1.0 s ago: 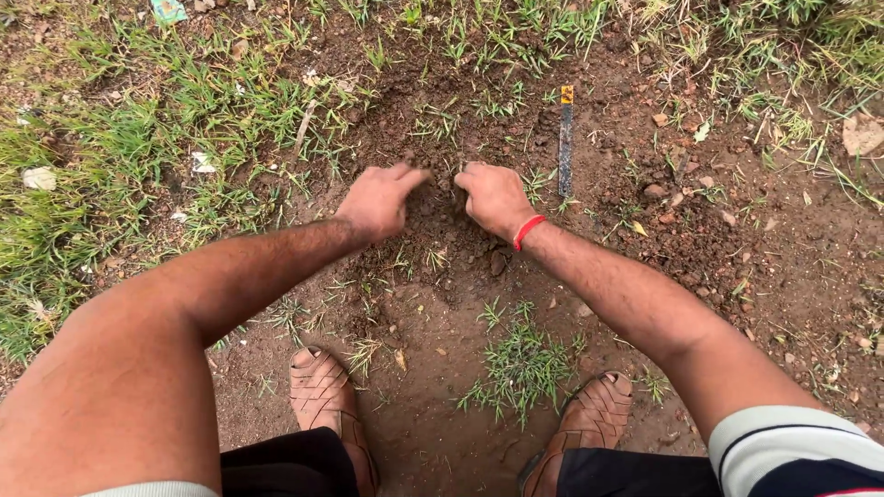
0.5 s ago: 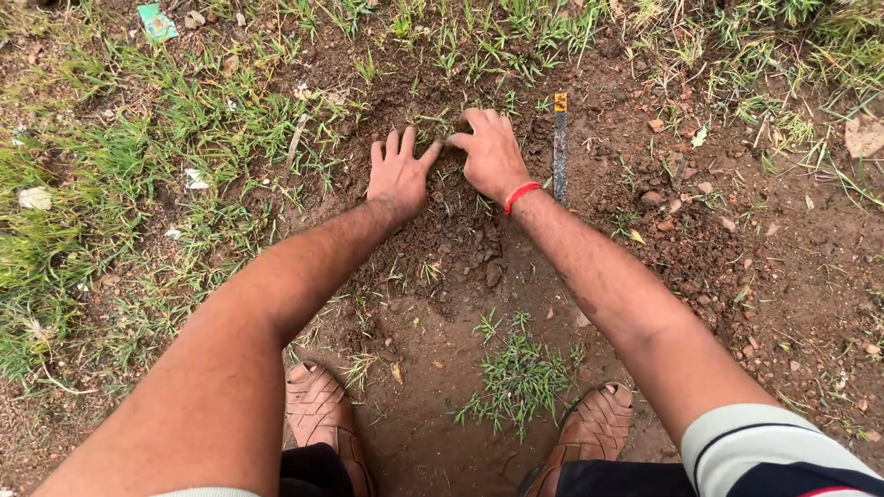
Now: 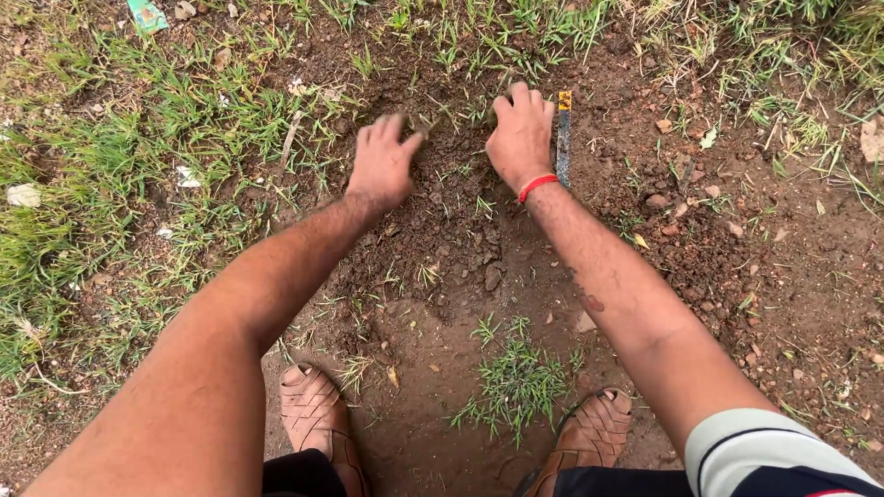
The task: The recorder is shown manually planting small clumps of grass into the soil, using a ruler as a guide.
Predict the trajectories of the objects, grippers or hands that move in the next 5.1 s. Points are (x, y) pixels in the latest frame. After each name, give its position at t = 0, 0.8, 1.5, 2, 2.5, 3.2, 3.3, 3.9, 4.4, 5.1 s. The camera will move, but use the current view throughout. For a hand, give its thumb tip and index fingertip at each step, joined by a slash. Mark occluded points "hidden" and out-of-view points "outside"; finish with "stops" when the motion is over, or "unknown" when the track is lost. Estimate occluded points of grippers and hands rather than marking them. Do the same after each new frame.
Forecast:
small clump of grass with soil: hidden hidden hidden hidden hidden (451, 110) (454, 110) (472, 52) hidden hidden
left hand: (388, 167)/(415, 125) (433, 148)/(418, 121) (425, 129)/(419, 120) (388, 82)/(381, 75) (386, 109)/(379, 102) (391, 121)/(380, 119) (390, 119)/(381, 116) (387, 116)/(384, 113) (391, 138)/(390, 120) (408, 144)/(390, 120)
right hand: (506, 128)/(498, 113) (470, 138)/(472, 119) (475, 138)/(475, 114) (444, 131)/(458, 115) (473, 107)/(469, 99) (450, 120)/(459, 117) (452, 119)/(462, 118) (462, 45)/(464, 42) (442, 127)/(432, 116) (462, 87)/(463, 82)

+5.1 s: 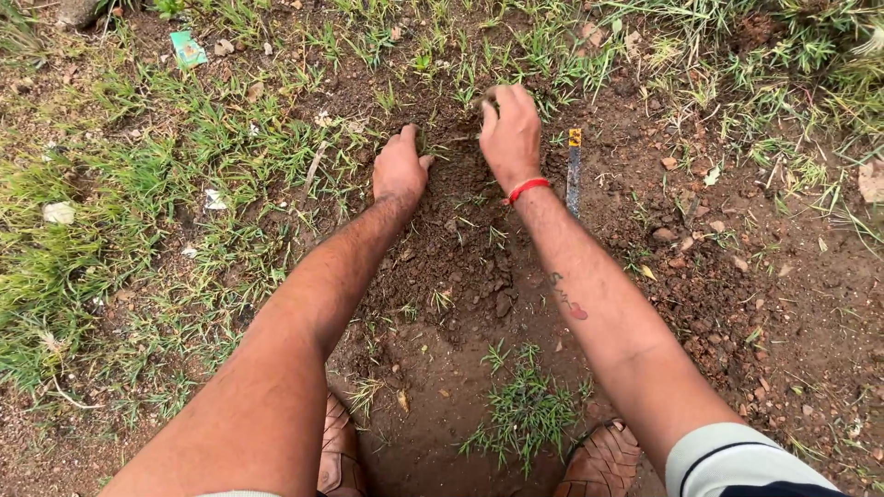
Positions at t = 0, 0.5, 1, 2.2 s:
left hand: (431, 162)/(415, 138) (408, 140)/(412, 138) (395, 118)/(388, 107) (409, 110)/(386, 86)
right hand: (485, 110)/(487, 106) (497, 118)/(500, 113) (457, 111)/(470, 96) (464, 120)/(473, 107)

